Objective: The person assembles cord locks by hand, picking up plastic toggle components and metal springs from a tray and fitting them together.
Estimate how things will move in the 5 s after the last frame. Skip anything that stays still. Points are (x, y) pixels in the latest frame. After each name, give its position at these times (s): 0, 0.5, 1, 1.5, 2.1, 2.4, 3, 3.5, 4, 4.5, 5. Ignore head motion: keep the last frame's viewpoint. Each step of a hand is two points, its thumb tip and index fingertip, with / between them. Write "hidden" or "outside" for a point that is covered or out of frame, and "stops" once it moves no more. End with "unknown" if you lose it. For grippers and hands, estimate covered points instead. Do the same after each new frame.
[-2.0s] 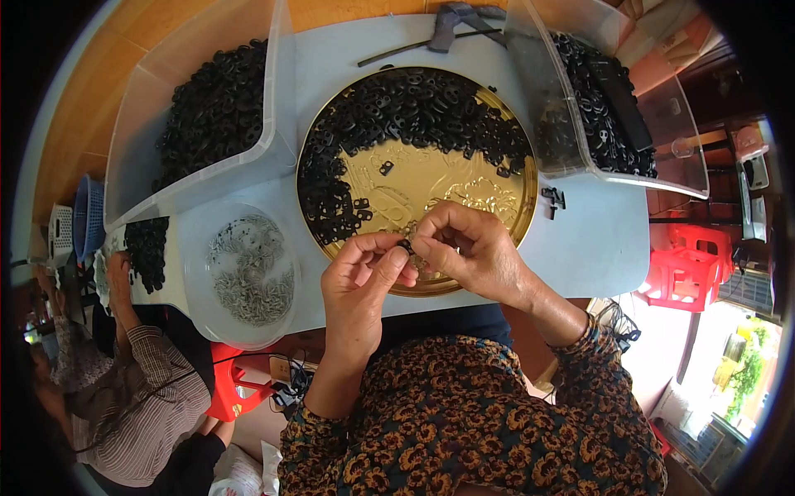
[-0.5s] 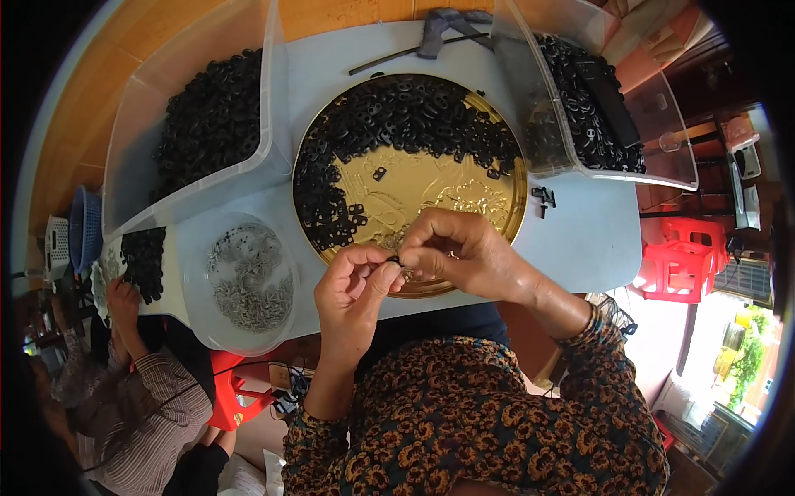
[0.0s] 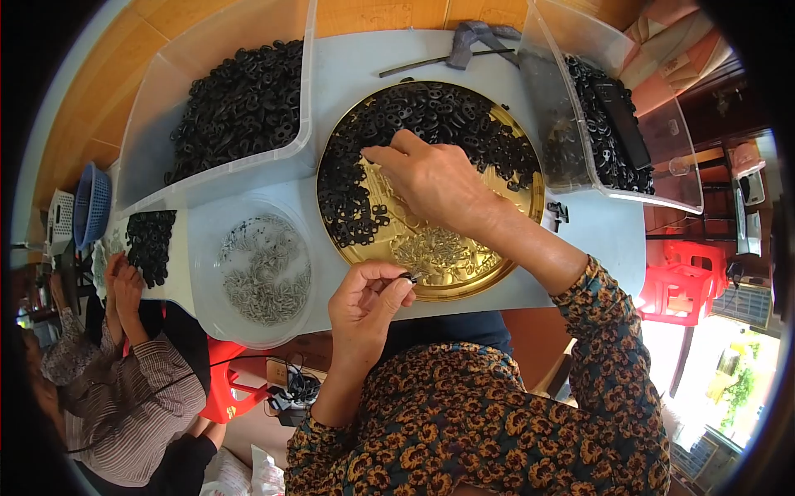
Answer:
small black cord lock plunger: (407, 277) (402, 278) (404, 277) (405, 276) (405, 275) (401, 271) (403, 251) (414, 211) (414, 204) (411, 223) (412, 233)
black oval cord lock housing: hidden hidden hidden (402, 162) (395, 171) (385, 173) (415, 205) (407, 171) (407, 163) (418, 188) (421, 200)
left hand: (404, 284)/(400, 271) (401, 285)/(395, 274) (403, 284)/(398, 273) (402, 284)/(397, 271) (402, 282)/(397, 269) (398, 279)/(391, 267) (400, 257)/(394, 242) (411, 220)/(405, 205) (413, 213)/(404, 198) (403, 230)/(402, 212) (407, 240)/(405, 225)
right hand: (400, 179)/(378, 155) (415, 177)/(406, 163) (410, 181)/(403, 169) (425, 175)/(420, 159) (402, 179)/(406, 166) (392, 177)/(396, 162) (430, 213)/(415, 194) (415, 182)/(415, 171) (418, 179)/(417, 154) (436, 186)/(416, 183) (432, 204)/(426, 187)

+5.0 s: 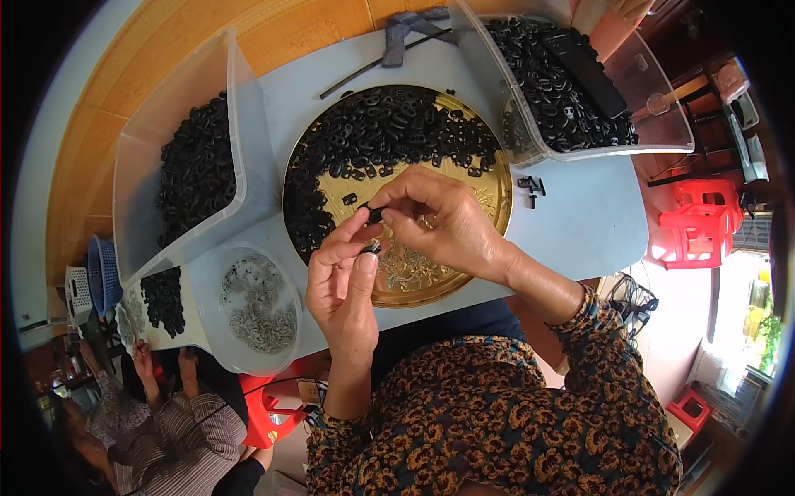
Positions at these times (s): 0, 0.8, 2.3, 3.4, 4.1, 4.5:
black oval cord lock housing: (373, 215) (386, 208) (388, 232) (383, 237) (456, 189) (529, 144)
left hand: (367, 257)/(360, 243) (382, 264)/(373, 251) (377, 255)/(368, 244) (375, 253)/(368, 241) (399, 295)/(388, 266) (380, 286)/(365, 257)
right hand: (388, 215)/(380, 198) (398, 213)/(387, 195) (404, 232)/(392, 222) (400, 234)/(394, 228) (399, 275)/(383, 208) (549, 154)/(548, 130)

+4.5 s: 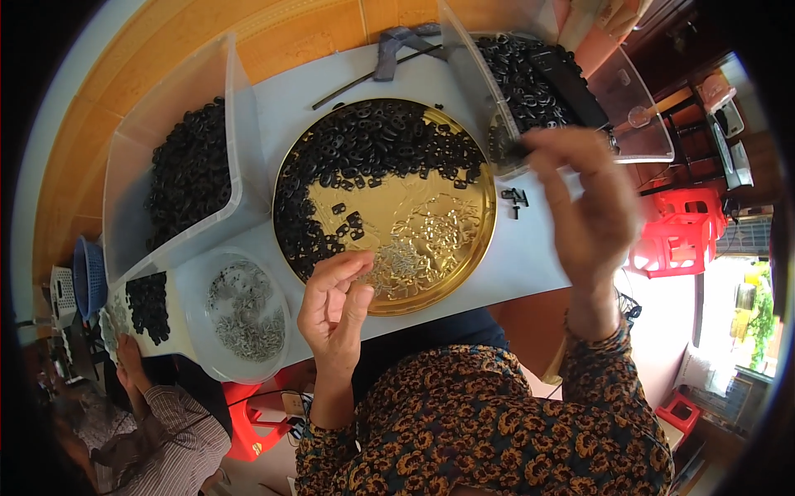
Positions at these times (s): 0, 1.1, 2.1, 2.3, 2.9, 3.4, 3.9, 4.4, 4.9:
small black cord lock plunger: hidden hidden (340, 224) (349, 244) (391, 310) (356, 310) (348, 308) (345, 312) (352, 320)
left hand: (371, 290)/(356, 260) (345, 282)/(345, 270) (336, 265)/(327, 247) (353, 262)/(342, 243) (386, 317)/(383, 306) (351, 314)/(347, 303) (343, 313)/(340, 301) (340, 318)/(337, 306) (348, 324)/(346, 313)
right hand: (535, 161)/(534, 139) (348, 194)/(350, 183) (356, 227)/(357, 215) (358, 242)/(359, 243) (405, 321)/(405, 309) (416, 245)/(417, 240) (408, 223)/(414, 217) (367, 252)/(372, 244) (378, 246)/(378, 240)

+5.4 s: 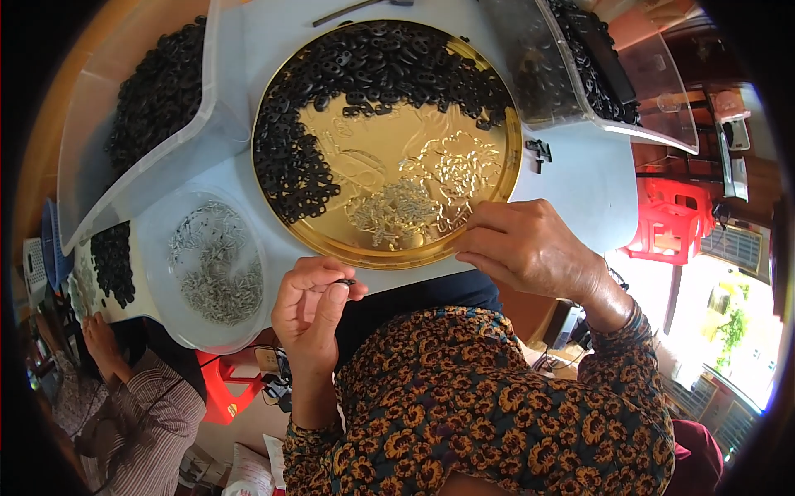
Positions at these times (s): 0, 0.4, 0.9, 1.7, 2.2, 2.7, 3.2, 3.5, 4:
small black cord lock plunger: (345, 281) (348, 275) (358, 270) (353, 269) (354, 263) (351, 266) (367, 256) (395, 250) (424, 238)
small metal spring: hidden hidden hidden hidden hidden hidden (412, 234) (425, 222) (441, 221)
left hand: (339, 285)/(334, 272) (343, 280)/(337, 267) (350, 275)/(344, 262) (344, 274)/(338, 262) (349, 268)/(343, 254) (345, 271)/(340, 257) (362, 263)/(357, 247) (392, 258)/(386, 241) (419, 247)/(415, 228)
right hand: (470, 261)/(472, 249) (443, 243)/(444, 231) (446, 219)/(453, 212) (422, 233)/(429, 225) (425, 224)/(426, 217) (406, 241)/(418, 233) (423, 239)/(428, 232) (440, 223)/(425, 211) (457, 218)/(437, 209)

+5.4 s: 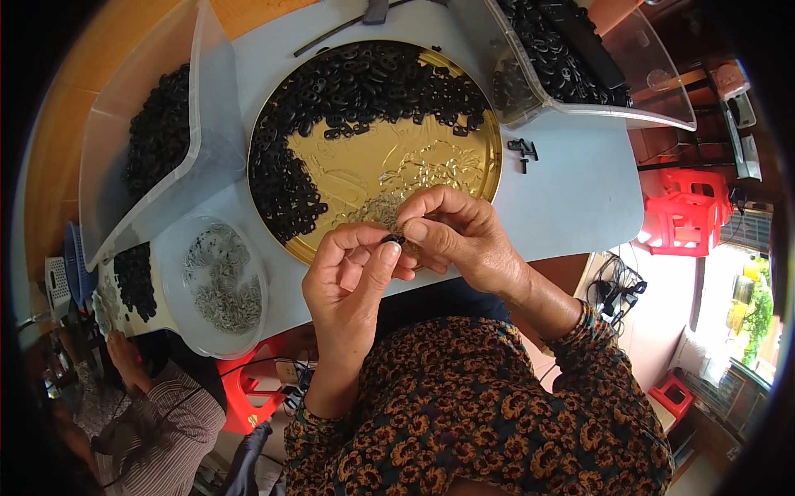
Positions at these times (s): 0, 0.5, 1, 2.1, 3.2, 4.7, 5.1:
small black cord lock plunger: (393, 239) (391, 238) (396, 244) (394, 243) (382, 229) (314, 288) (312, 286)
small metal spring: (400, 233) hidden hidden hidden (389, 231) (325, 288) (323, 288)
left hand: (388, 247)/(383, 231) (391, 250)/(383, 233) (391, 254)/(384, 241) (389, 248)/(388, 239) (378, 237)/(378, 224) (315, 292)/(305, 282) (312, 293)/(304, 283)
right hand: (419, 225)/(403, 224) (416, 228)/(401, 224) (417, 236)/(423, 230) (414, 251)/(416, 232) (421, 220)/(425, 208) (427, 240)/(422, 224) (419, 230)/(406, 221)

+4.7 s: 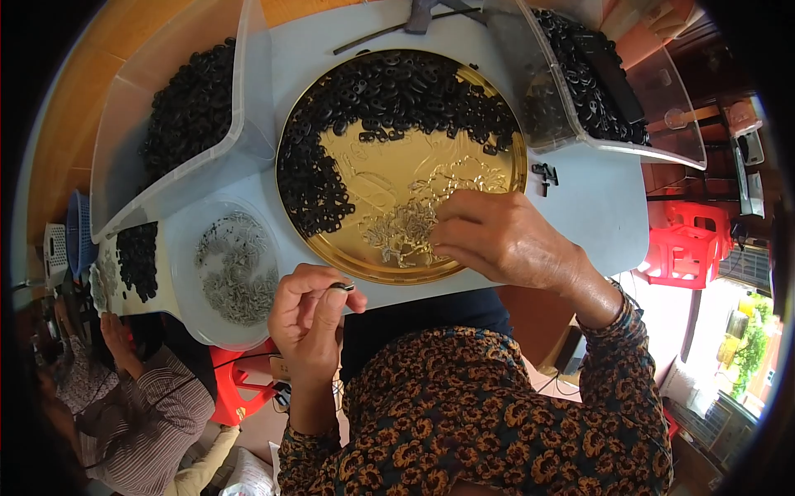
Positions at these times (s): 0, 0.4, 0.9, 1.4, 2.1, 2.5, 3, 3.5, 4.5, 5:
small black cord lock plunger: (339, 286) (336, 285) (340, 284) (334, 289) (343, 288) (364, 276) (363, 274) (365, 265) (374, 256) (377, 253)
small metal spring: (350, 288) (347, 287) (350, 286) (344, 291) (352, 290) (374, 279) (373, 277) (374, 267) (385, 256) (388, 253)
black oval cord lock housing: hidden hidden hidden hidden hidden hidden (342, 131) (346, 147) (373, 185) (380, 189)
left hand: (339, 291)/(331, 280) (336, 292)/(329, 281) (337, 290)/(333, 281) (333, 295)/(327, 284) (340, 294)/(334, 284) (361, 283)/(356, 273) (359, 280)/(357, 271) (360, 273)/(358, 260) (375, 260)/(370, 244) (377, 260)/(374, 241)
right hand: (451, 251)/(448, 235) (442, 241)/(432, 230) (442, 247)/(440, 238) (417, 249)/(401, 237) (387, 238)/(388, 230) (387, 145)/(386, 134) (370, 142)/(361, 129) (372, 151)/(358, 136) (394, 187)/(375, 175) (395, 198)/(385, 178)

